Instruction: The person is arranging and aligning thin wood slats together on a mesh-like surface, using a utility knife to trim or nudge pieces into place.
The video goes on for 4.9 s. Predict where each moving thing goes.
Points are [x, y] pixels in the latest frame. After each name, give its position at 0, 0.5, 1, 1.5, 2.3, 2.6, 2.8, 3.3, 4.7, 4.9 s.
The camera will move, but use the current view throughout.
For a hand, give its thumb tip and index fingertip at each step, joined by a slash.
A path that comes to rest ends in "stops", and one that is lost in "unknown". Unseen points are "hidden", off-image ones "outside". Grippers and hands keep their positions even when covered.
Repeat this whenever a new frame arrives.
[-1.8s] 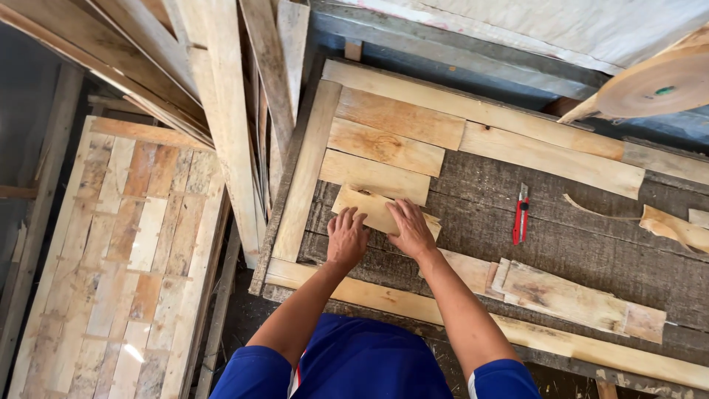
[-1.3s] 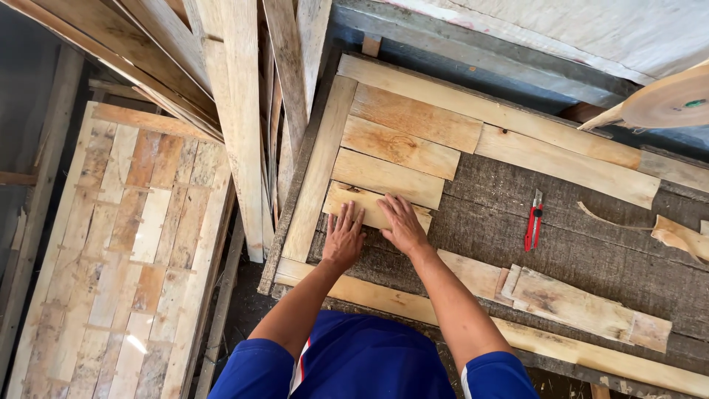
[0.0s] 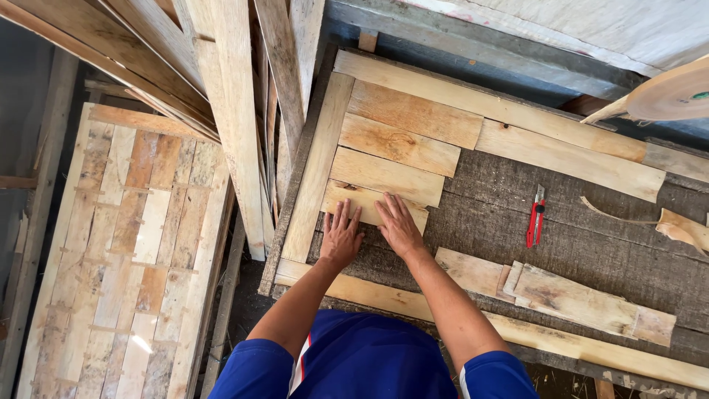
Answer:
red utility knife: [536, 217] [536, 217] [536, 217] [536, 217] [536, 217] [536, 217] [536, 211] [523, 217] [417, 232] [409, 228]
left hand: [362, 234]/[358, 205] [366, 227]/[358, 204] [367, 229]/[361, 202] [368, 224]/[361, 192] [395, 247]/[390, 218] [402, 256]/[394, 230] [400, 254]/[393, 229] [401, 253]/[394, 228] [392, 241]/[397, 213] [394, 237]/[400, 209]
right hand: [379, 228]/[376, 201] [415, 211]/[433, 191] [413, 216]/[432, 195] [415, 217]/[434, 196] [468, 224]/[479, 209] [517, 230]/[546, 218] [516, 229]/[535, 220] [518, 233]/[531, 227] [411, 245]/[428, 219] [403, 246]/[418, 216]

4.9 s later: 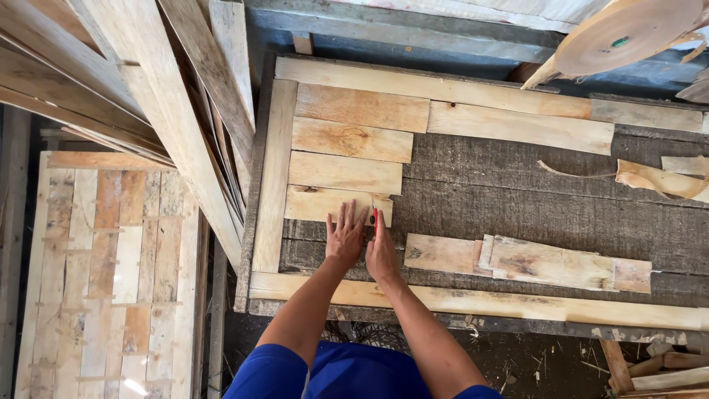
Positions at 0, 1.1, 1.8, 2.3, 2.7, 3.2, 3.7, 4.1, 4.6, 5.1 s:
left hand: [364, 233]/[366, 205] [365, 235]/[367, 208] [361, 238]/[367, 207] [348, 234]/[362, 205] [352, 234]/[362, 204] [354, 234]/[362, 204] [355, 233]/[363, 204] [358, 233]/[363, 203] stops

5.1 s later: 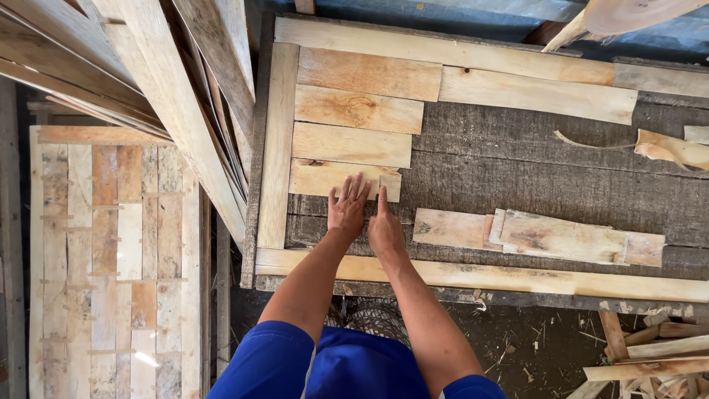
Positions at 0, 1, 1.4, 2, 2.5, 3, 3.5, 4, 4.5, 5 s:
red utility knife: [382, 202] [391, 209] [387, 195] [385, 194] [383, 195] [383, 201] [383, 205] [381, 218] [383, 229] [388, 199]
left hand: [366, 215]/[369, 179] [349, 213]/[370, 182] [355, 211]/[370, 181] [358, 210]/[370, 181] [357, 211]/[370, 181] [361, 213]/[369, 181] [360, 212]/[370, 181] [349, 212]/[369, 182] [357, 206]/[369, 179] [355, 212]/[369, 184]
right hand: [372, 216]/[388, 186] [385, 225]/[396, 200] [381, 208]/[394, 182] [379, 206]/[393, 179] [378, 207]/[391, 179] [376, 212]/[390, 184] [374, 215]/[389, 189] [374, 232]/[387, 202] [379, 244]/[389, 214] [383, 211]/[395, 183]

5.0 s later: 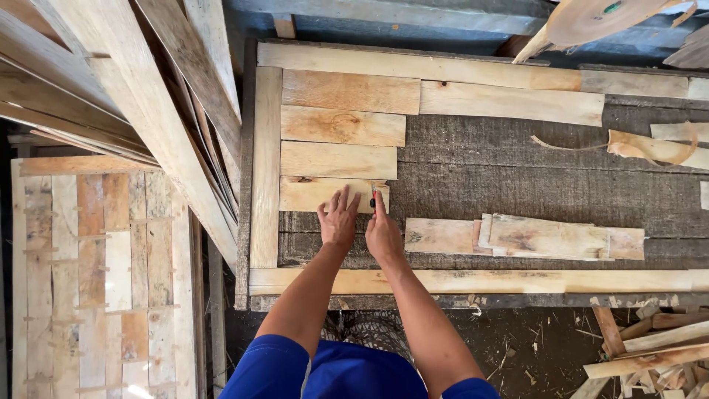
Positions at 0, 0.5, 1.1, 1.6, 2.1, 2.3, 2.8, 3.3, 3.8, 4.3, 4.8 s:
red utility knife: [377, 206] [374, 203] [371, 207] [371, 221] [371, 230] [371, 232] [371, 247] [414, 209] stops
small wood offcut: hidden hidden hidden hidden hidden hidden [378, 200] [378, 200] [378, 200] [374, 197] [395, 205]
right hand: [373, 218]/[381, 190] [371, 215]/[379, 187] [366, 219]/[377, 190] [366, 236]/[377, 207] [365, 248]/[377, 217] [365, 250]/[377, 221] [365, 265]/[377, 235] [410, 219]/[419, 217] [375, 215]/[392, 202] [366, 206]/[377, 204] [389, 212]/[406, 206]

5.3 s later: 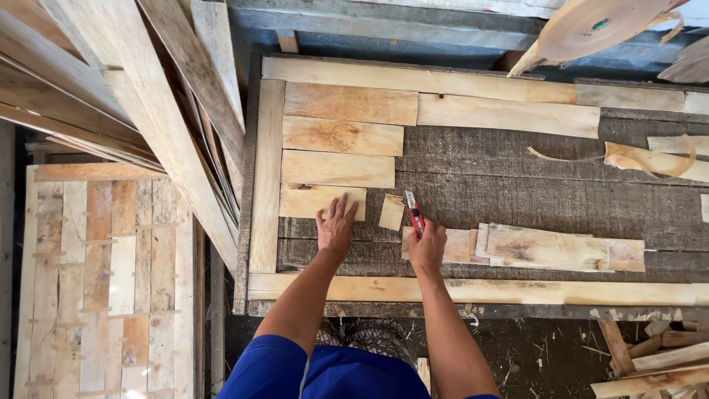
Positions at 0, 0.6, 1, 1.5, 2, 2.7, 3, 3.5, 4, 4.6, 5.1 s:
red utility knife: [417, 218] [379, 214] [374, 213] [377, 231] [415, 216] [444, 214] [453, 217] stops
small wood offcut: [391, 212] [391, 212] [391, 212] [391, 212] [398, 206] [401, 205] [401, 205] [400, 204] [401, 206] [410, 188] [422, 111]
left hand: [339, 226]/[356, 201] [346, 222]/[354, 198] [340, 226]/[354, 198] [346, 222]/[353, 200] [335, 228]/[355, 199] [337, 227]/[357, 199] [340, 226]/[358, 201] [352, 223]/[355, 205] [366, 213]/[363, 202] [397, 193]/[394, 180] [385, 147]/[375, 130]
right hand: [413, 232]/[424, 218] [381, 228]/[386, 207] [374, 226]/[380, 205] [378, 246]/[383, 221] [416, 224]/[419, 221] [447, 227]/[456, 219] [411, 205]/[419, 189] [391, 217]/[413, 186] [392, 218]/[411, 192] [411, 190]/[412, 187] [420, 109]/[425, 107]

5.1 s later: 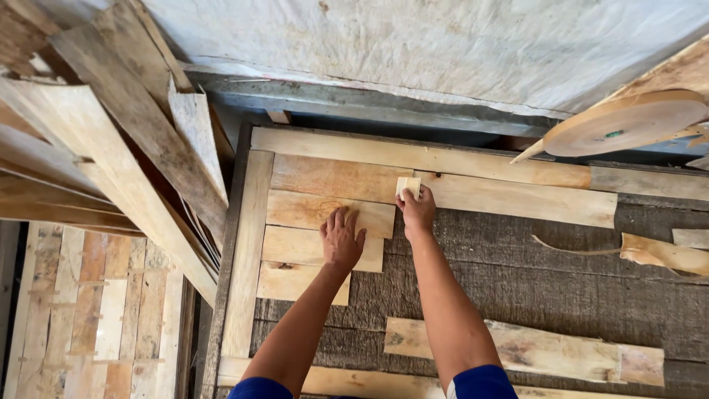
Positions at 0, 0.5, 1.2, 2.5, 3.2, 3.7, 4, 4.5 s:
long wood slat with dark stains: [552, 351] [552, 351] [552, 351] [552, 351] [534, 349] [534, 348] [528, 329] [467, 292]
left hand: [363, 230]/[355, 211] [360, 233]/[350, 213] [339, 292]/[346, 282] [361, 335]/[348, 321] [418, 331]/[401, 307] [418, 334]/[403, 308] [413, 327]/[403, 309] [401, 288]/[403, 285]
right hand: [405, 189]/[412, 186] [413, 153]/[408, 147] [421, 281]/[417, 272] [453, 343]/[471, 332] [497, 372]/[507, 325] [501, 371]/[505, 321] [485, 349]/[493, 302] [430, 318]/[438, 271]

